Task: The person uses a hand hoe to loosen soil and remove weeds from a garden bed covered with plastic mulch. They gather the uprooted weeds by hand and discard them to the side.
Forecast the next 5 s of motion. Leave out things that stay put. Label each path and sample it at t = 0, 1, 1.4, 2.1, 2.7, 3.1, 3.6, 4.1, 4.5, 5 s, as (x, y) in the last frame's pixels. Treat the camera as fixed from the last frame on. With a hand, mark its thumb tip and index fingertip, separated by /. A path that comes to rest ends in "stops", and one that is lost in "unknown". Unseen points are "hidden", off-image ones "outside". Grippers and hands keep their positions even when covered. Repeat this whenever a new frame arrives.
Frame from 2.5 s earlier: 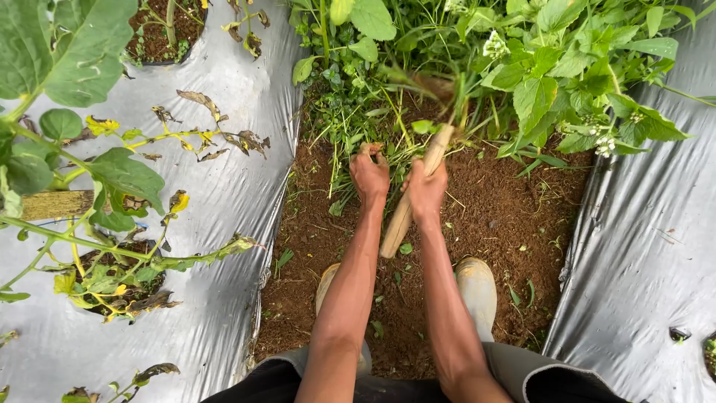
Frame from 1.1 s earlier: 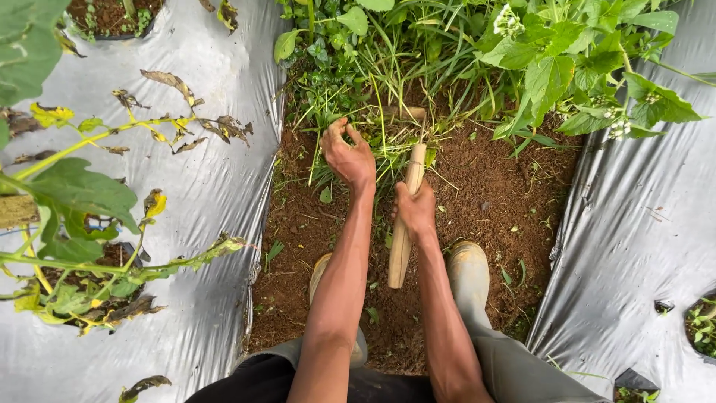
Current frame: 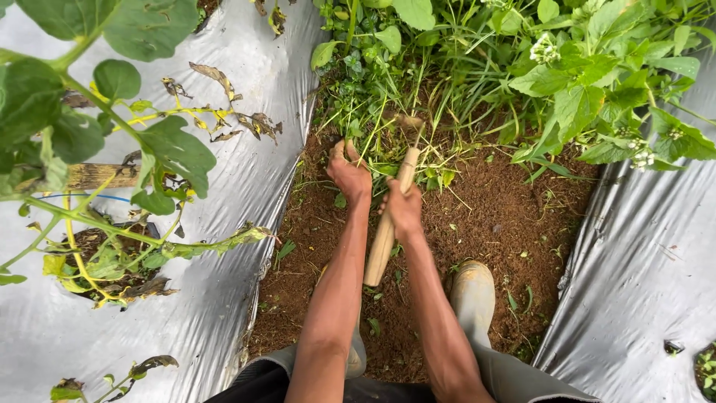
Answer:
wooden-handled hand hoe: (405, 177) (422, 164) (397, 170) (445, 161) (424, 155) (414, 159) (388, 165) (423, 161) (392, 162) (411, 138)
bunch of uprooted weeds: (380, 160) (415, 156) (411, 158) (410, 161) (399, 162) (399, 156) (426, 157) stops
left hand: (353, 144)/(352, 144) (353, 151)/(350, 149) (352, 153)/(348, 151) (354, 147)/(345, 145) (352, 150)/(342, 147) (356, 159)/(344, 156) (368, 140)/(346, 132) (358, 130)/(346, 115) (361, 136)/(351, 123) (358, 140)/(350, 128)
right hand: (389, 180)/(388, 183) (406, 167)/(405, 170) (383, 177)/(382, 178) (427, 152)/(428, 154) (403, 156)/(403, 155) (395, 164)/(399, 161) (375, 173)/(375, 177) (403, 180)/(414, 168) (376, 182)/(390, 167) (390, 150)/(396, 133)

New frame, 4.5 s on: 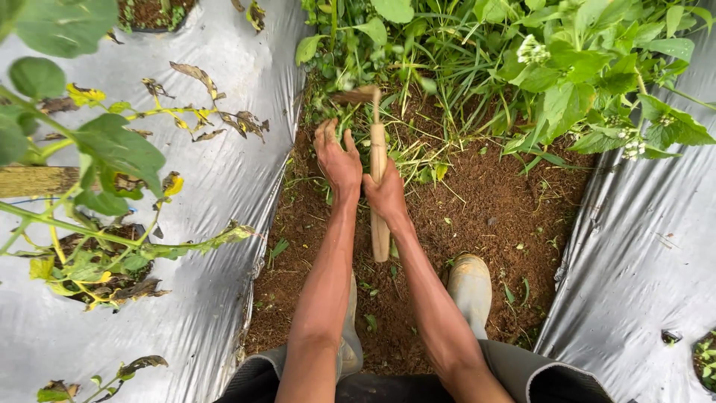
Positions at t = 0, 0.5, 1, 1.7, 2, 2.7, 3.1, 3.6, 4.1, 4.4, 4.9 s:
wooden-handled hand hoe: (378, 157) (394, 132) (425, 133) (386, 149) (388, 159) (392, 156) (388, 183) (423, 137) (379, 181) (393, 167) (387, 174)
left hand: (347, 131)/(336, 119) (344, 135)/(336, 123) (346, 142)/(339, 133) (345, 143)/(339, 134) (343, 120)/(324, 102) (347, 143)/(331, 133) (338, 132)/(328, 115) (361, 148)/(349, 139) (350, 163)/(334, 164) (361, 169)/(349, 164) (359, 176)/(349, 165)
right hand: (363, 178)/(377, 162) (373, 145)/(379, 127) (398, 139)/(402, 134) (372, 159)/(389, 151) (375, 179)/(383, 165) (381, 176)/(391, 166) (373, 202)/(383, 195) (399, 155)/(411, 141) (365, 200)/(376, 194) (381, 189)/(392, 180) (376, 199)/(387, 187)

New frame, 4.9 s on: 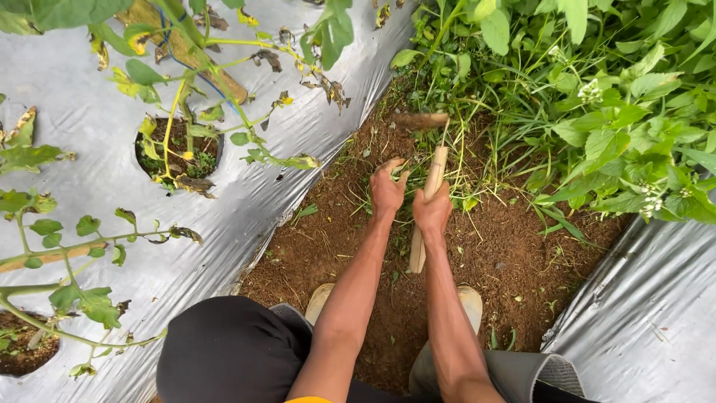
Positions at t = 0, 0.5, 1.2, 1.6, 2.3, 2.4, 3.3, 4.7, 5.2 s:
wooden-handled hand hoe: (435, 176) (426, 186) (469, 203) (438, 232) (419, 230) (429, 231) (436, 196) (465, 180) (413, 215)
bunch of uprooted weeds: (414, 179) (414, 179) (422, 190) (410, 193) (396, 183) (399, 185) (390, 190) (386, 197) (386, 197)
left hand: (407, 172)/(402, 160) (389, 156)/(384, 141) (428, 147)/(438, 132) (419, 149)/(432, 138) (455, 205)/(471, 184) (450, 208)/(461, 190) (404, 168)/(388, 157) (394, 126)/(389, 130) (425, 172)/(433, 145)
right hand: (417, 193)/(430, 188) (408, 201)/(421, 196) (445, 208)/(455, 208) (419, 237)/(423, 242) (400, 231)/(404, 235) (410, 234)/(414, 238) (417, 203)/(425, 203) (439, 186)/(446, 186) (396, 228)/(408, 225)

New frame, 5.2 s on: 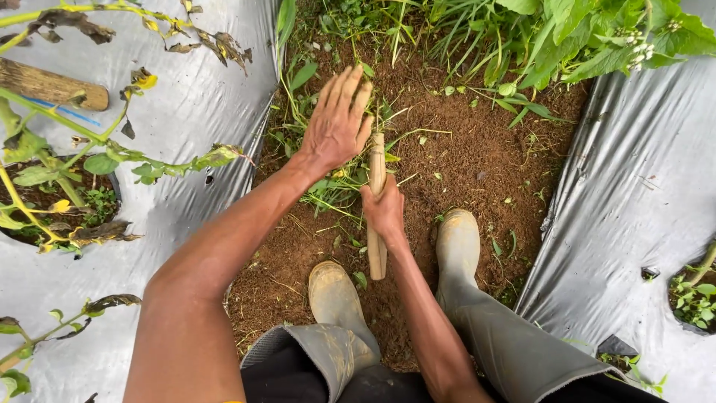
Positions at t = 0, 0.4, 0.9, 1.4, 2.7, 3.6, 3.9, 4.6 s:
wooden-handled hand hoe: (377, 168) (477, 138) (447, 152) (427, 157) (399, 194) (420, 163) (403, 170) (395, 176)
bunch of uprooted weeds: (341, 174) (350, 167) (354, 162) (354, 162) (350, 167) (345, 176) (340, 176) (337, 178)
left hand: (372, 116)/(368, 81) (358, 155)/(354, 124) (357, 184)/(358, 136) (357, 157)/(351, 111) (381, 159)/(364, 93) (364, 178)/(353, 153) (362, 177)/(352, 155) (357, 185)/(347, 165)
right hand: (364, 189)/(375, 180) (451, 132)/(452, 134) (422, 155)/(422, 155) (403, 163)/(405, 163) (377, 204)/(379, 207) (402, 182)/(408, 177) (389, 194)/(398, 183) (384, 202)/(392, 191)

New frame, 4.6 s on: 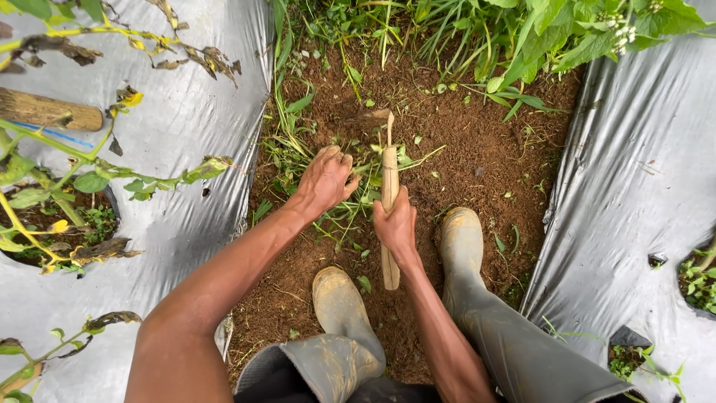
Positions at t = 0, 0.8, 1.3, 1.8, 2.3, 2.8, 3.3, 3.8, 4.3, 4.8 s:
wooden-handled hand hoe: (390, 179) (424, 164) (377, 188) (444, 174) (378, 199) (370, 210) (449, 168) (448, 154) (397, 168) (440, 123)
bunch of uprooted weeds: (333, 185) (339, 184) (327, 172) (337, 166) (320, 123) (324, 119) (319, 98) (313, 94) (318, 97) (328, 85)
left hand: (353, 190)/(343, 171) (354, 185)/(343, 163) (360, 224)/(361, 167) (352, 197)/(369, 172) (331, 112)/(334, 74) (361, 135)/(366, 72) (325, 142)/(331, 115) (316, 142)/(328, 134) (346, 125)/(350, 92) (398, 105)/(393, 91)
right hand: (380, 206)/(388, 194) (400, 179)/(406, 175) (362, 209)/(365, 203) (421, 181)/(428, 180) (356, 213)/(361, 209) (347, 221)/(353, 216) (426, 161)/(429, 163) (423, 154)/(425, 155) (375, 175)/(377, 175) (424, 114)/(423, 122)

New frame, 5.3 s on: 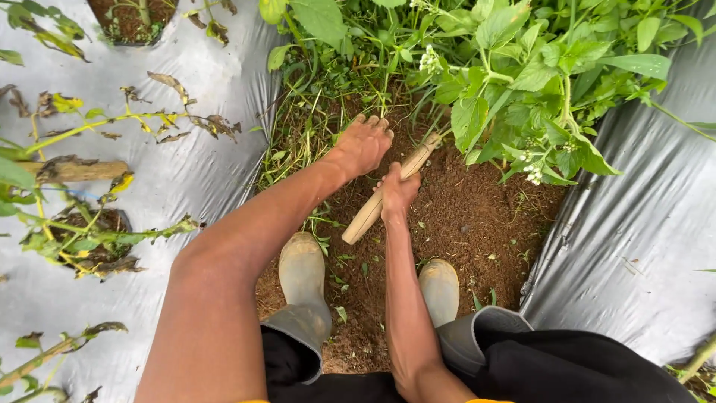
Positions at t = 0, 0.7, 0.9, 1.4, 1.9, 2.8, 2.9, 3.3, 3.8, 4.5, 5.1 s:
wooden-handled hand hoe: (412, 165) (437, 173) (397, 166) (391, 165) (373, 157) (378, 155) (389, 150) (352, 169) (367, 138) (380, 139) (386, 126)
left hand: (380, 151)/(390, 139) (352, 122)/(367, 109) (339, 99)/(347, 91) (337, 101)/(342, 95) (326, 94)/(349, 77) (329, 118)/(343, 105) (331, 118)/(344, 103) (328, 118)/(347, 101) (332, 136)/(331, 115) (333, 125)/(331, 125) (341, 137)/(339, 131)
right hand: (395, 164)/(397, 170) (414, 167)/(422, 168) (373, 167)/(380, 170) (370, 165)/(375, 169) (351, 165)/(354, 167) (357, 166)/(368, 164) (367, 161)/(376, 157) (331, 178)/(335, 179) (348, 150)/(356, 147) (357, 154)/(361, 152) (363, 133)/(368, 131)

